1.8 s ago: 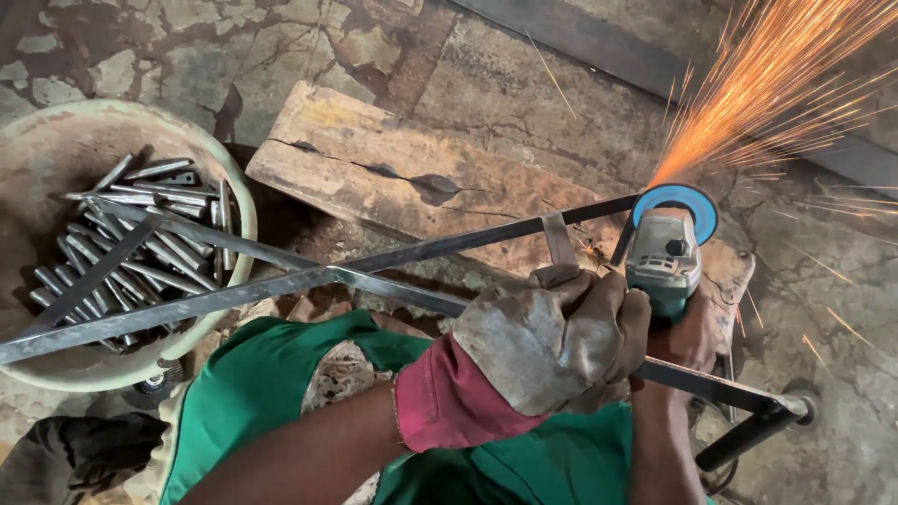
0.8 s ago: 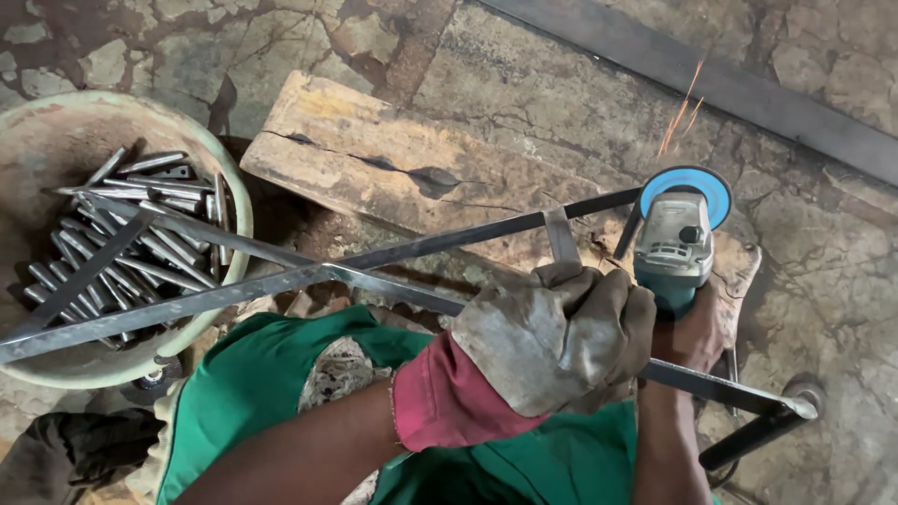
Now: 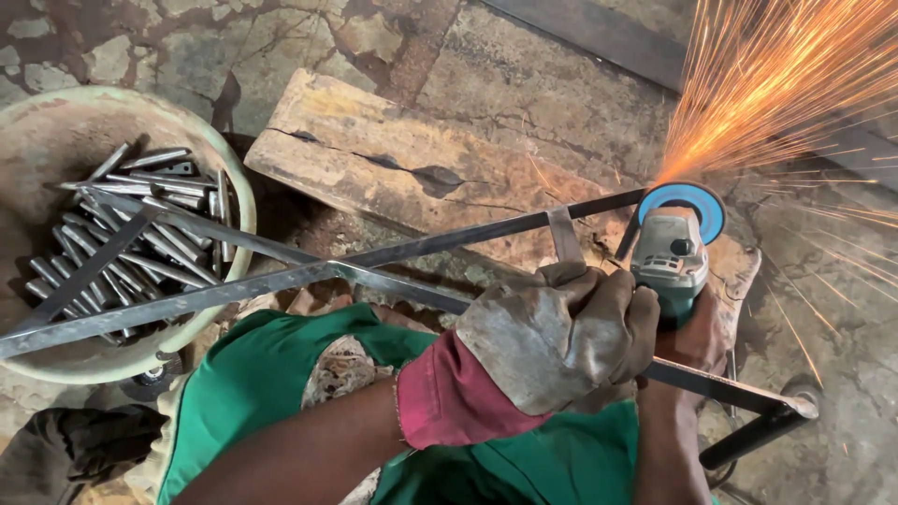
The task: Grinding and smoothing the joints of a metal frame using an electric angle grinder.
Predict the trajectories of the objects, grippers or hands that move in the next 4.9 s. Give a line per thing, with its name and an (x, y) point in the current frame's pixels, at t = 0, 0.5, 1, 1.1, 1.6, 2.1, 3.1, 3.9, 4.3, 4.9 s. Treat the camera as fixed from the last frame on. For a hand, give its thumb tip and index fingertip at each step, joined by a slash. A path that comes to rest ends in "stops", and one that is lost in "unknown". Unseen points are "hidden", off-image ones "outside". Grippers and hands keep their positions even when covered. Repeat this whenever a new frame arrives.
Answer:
angle grinder with blue disc: (671, 255) (664, 259) (663, 264) (665, 259) (666, 258) (691, 255) (671, 254) (672, 255) (671, 254) (669, 245)
left hand: (621, 343)/(634, 294) (608, 333)/(621, 295) (605, 342)/(625, 302) (607, 342)/(624, 303) (608, 351)/(620, 317) (604, 353)/(627, 300) (611, 354)/(626, 310) (618, 375)/(604, 356) (618, 368)/(609, 353) (601, 355)/(601, 337)
right hand: (643, 295)/(690, 275) (635, 298)/(686, 279) (635, 303)/(685, 284) (637, 299)/(685, 279) (640, 295)/(687, 274) (662, 298)/(707, 279) (644, 290)/(691, 265) (640, 293)/(688, 273) (643, 293)/(688, 272) (648, 284)/(688, 264)

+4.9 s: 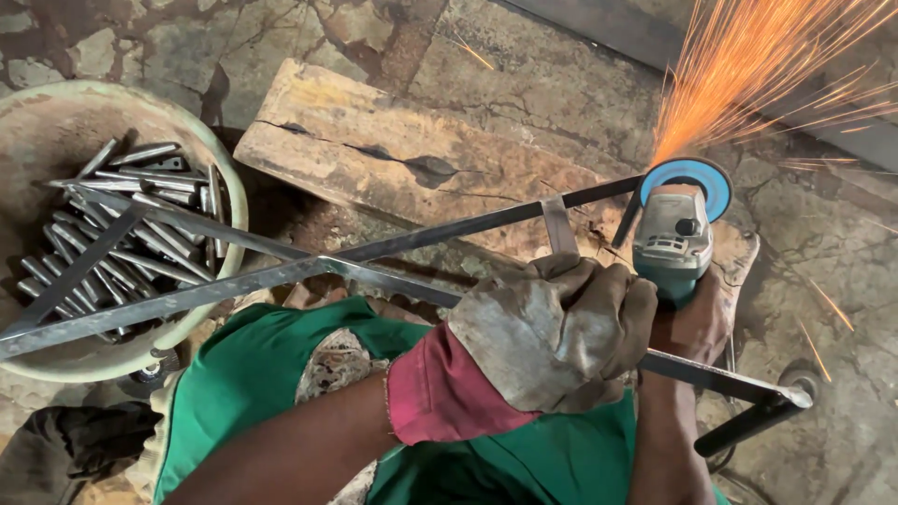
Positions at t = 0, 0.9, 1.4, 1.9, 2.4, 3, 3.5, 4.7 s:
angle grinder with blue disc: (672, 237) (685, 238) (678, 247) (663, 253) (662, 253) (664, 248) (659, 246) (669, 237)
left hand: (602, 350)/(602, 332) (606, 351)/(624, 301) (608, 322)/(611, 375) (617, 362)/(641, 295) (611, 347)/(639, 296) (606, 348)/(631, 290) (613, 364)/(639, 292) (605, 350)/(631, 295)
right hand: (650, 277)/(692, 256) (655, 281)/(699, 268) (650, 287)/(696, 266) (645, 293)/(687, 279) (640, 291)/(687, 277) (643, 291)/(693, 268) (635, 287)/(690, 264) (653, 285)/(697, 259)

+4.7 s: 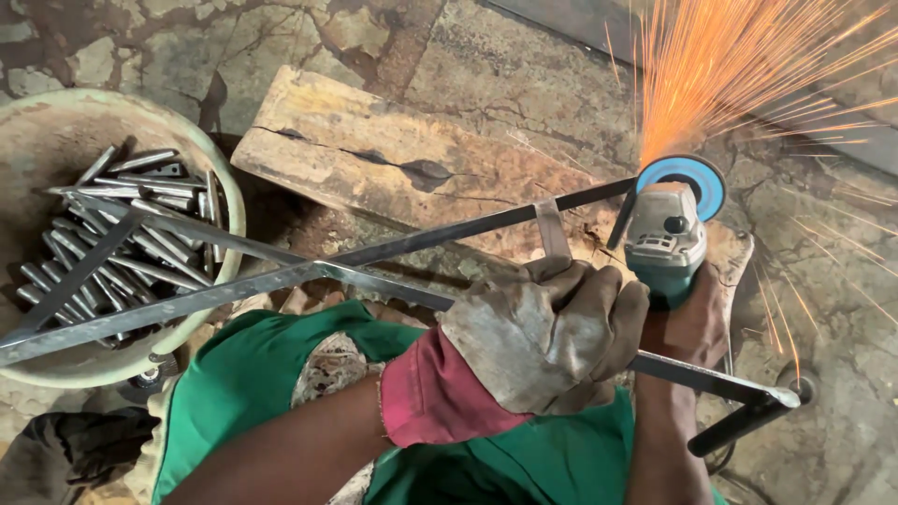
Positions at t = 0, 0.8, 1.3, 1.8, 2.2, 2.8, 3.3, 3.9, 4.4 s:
angle grinder with blue disc: (666, 234) (660, 247) (658, 243) (690, 219) (681, 232) (668, 234) (694, 244) (671, 251) (653, 261)
crossed steel bar frame: (324, 268) (328, 269) (327, 265) (325, 263) (323, 269) (328, 265) (329, 273) (339, 262) (344, 269)
left hand: (602, 348)/(627, 292) (609, 355)/(603, 336) (601, 342)/(626, 279) (599, 347)/(619, 286) (595, 356)/(608, 333) (608, 366)/(634, 297) (610, 369)/(619, 308) (624, 335)/(628, 283) (603, 342)/(629, 276)
right hand: (651, 283)/(694, 256) (643, 287)/(689, 266) (637, 285)/(691, 259) (662, 280)/(718, 250) (651, 283)/(702, 260) (643, 283)/(696, 255) (647, 297)/(665, 280) (632, 304)/(646, 287) (631, 321)/(669, 290)

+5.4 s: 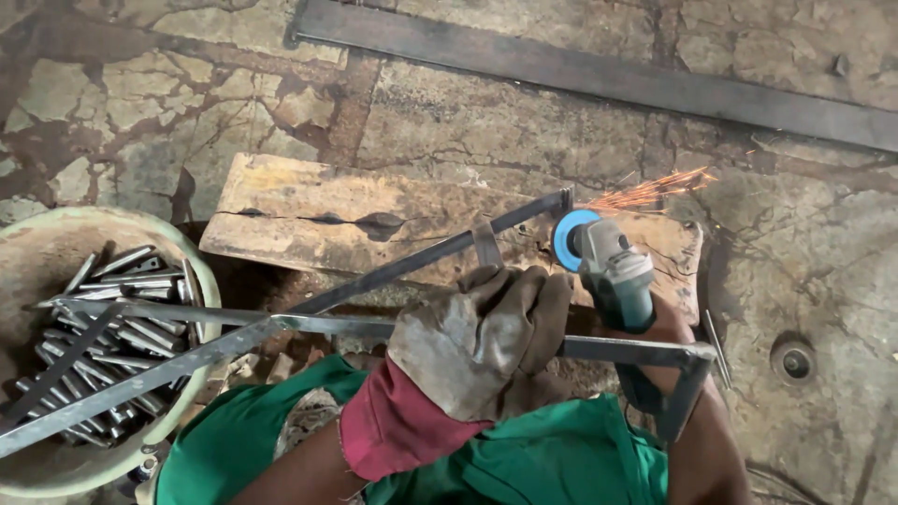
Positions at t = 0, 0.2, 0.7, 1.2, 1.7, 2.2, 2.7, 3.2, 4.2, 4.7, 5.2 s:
angle grinder with blue disc: (615, 272) (634, 244) (636, 245) (630, 236) (628, 239) (602, 255) (610, 224) (617, 224) (611, 229) (627, 224) (612, 226)
crossed steel bar frame: (285, 321) (285, 322) (280, 324) (272, 315) (269, 323) (269, 325) (265, 325) (272, 315) (259, 312) stops
left hand: (553, 370)/(560, 282) (551, 372)/(564, 284) (537, 358)/(543, 281) (546, 359)/(551, 273) (535, 355)/(545, 284) (536, 338)/(540, 290) (550, 382)/(546, 297) (530, 336)/(546, 282) (539, 348)/(542, 276) (529, 353)/(541, 283) (534, 352)/(531, 276)
right hand: (600, 326)/(609, 300) (610, 304)/(621, 285) (626, 304)/(627, 279) (613, 298)/(636, 264) (609, 301)/(643, 271) (598, 317)/(640, 272) (595, 279)/(633, 250) (609, 276)/(645, 244) (603, 277)/(641, 247) stops

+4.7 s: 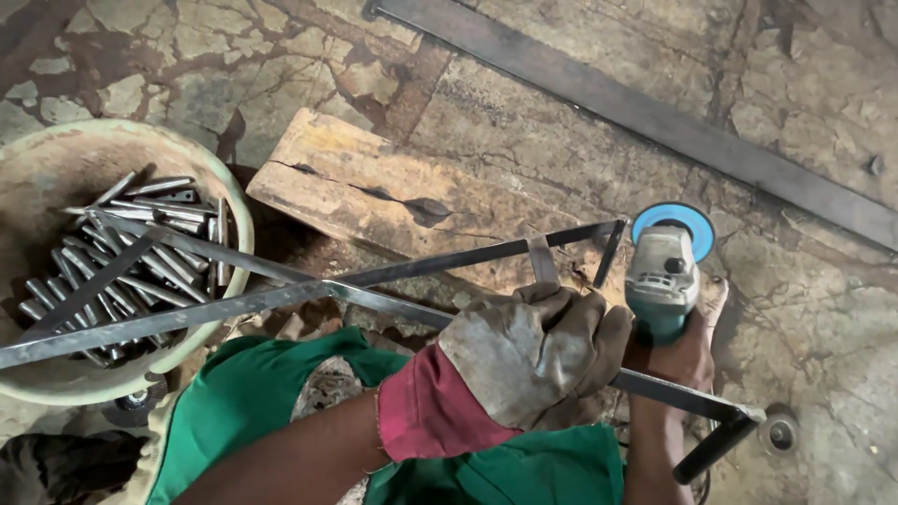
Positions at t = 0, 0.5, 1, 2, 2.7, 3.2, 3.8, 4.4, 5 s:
angle grinder with blue disc: (662, 276) (648, 276) (647, 273) (647, 275) (641, 283) (633, 283) (657, 275) stops
left hand: (587, 380)/(618, 317) (590, 380)/(604, 308) (586, 373)/(613, 317) (592, 384)/(638, 322) (585, 393)/(635, 318) (584, 404)/(613, 313) (587, 414)/(634, 317) (587, 426)/(627, 333) (598, 403)/(633, 328)
right hand: (635, 318)/(681, 302) (630, 317)/(679, 301) (632, 316)/(677, 294) (639, 316)/(670, 302) (624, 326)/(666, 312) (625, 320)/(658, 307) (646, 316)/(671, 300) (644, 328)/(669, 314) (652, 330)/(676, 306)

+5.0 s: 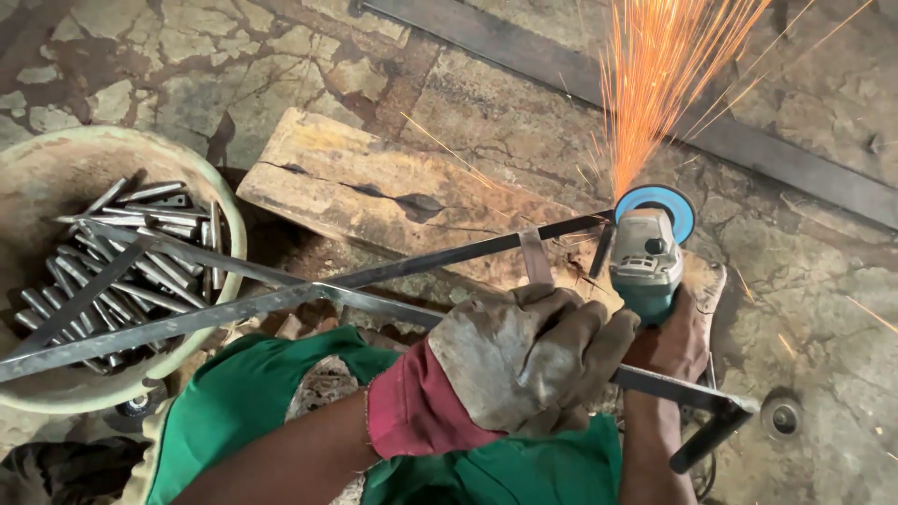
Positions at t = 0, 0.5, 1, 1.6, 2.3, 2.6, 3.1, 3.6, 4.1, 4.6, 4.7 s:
angle grinder with blue disc: (648, 257) (652, 261) (646, 253) (638, 257) (639, 266) (634, 270) (651, 273) (643, 276) (637, 271) (627, 272) (629, 268)
crossed steel bar frame: (321, 289) (325, 238) (327, 254) (325, 278) (325, 284) (321, 286) (324, 291) (326, 292) (324, 286) stops
left hand: (592, 390)/(625, 313) (587, 360)/(587, 206) (598, 401)/(606, 250) (589, 432)/(611, 303) (584, 443)/(607, 312) (588, 441)/(596, 323) (576, 455)/(582, 342) (583, 438)/(611, 330) (579, 432)/(597, 329) (576, 416)/(617, 325) (577, 418)/(619, 324)
right hand: (650, 314)/(673, 288) (620, 319)/(670, 294) (615, 316)/(668, 294) (620, 308)/(667, 282) (621, 311)/(666, 287) (616, 314)/(664, 293) (637, 324)/(672, 295) (623, 322)/(671, 297) (634, 320)/(670, 294) (626, 318)/(658, 295) (632, 313)/(657, 289)

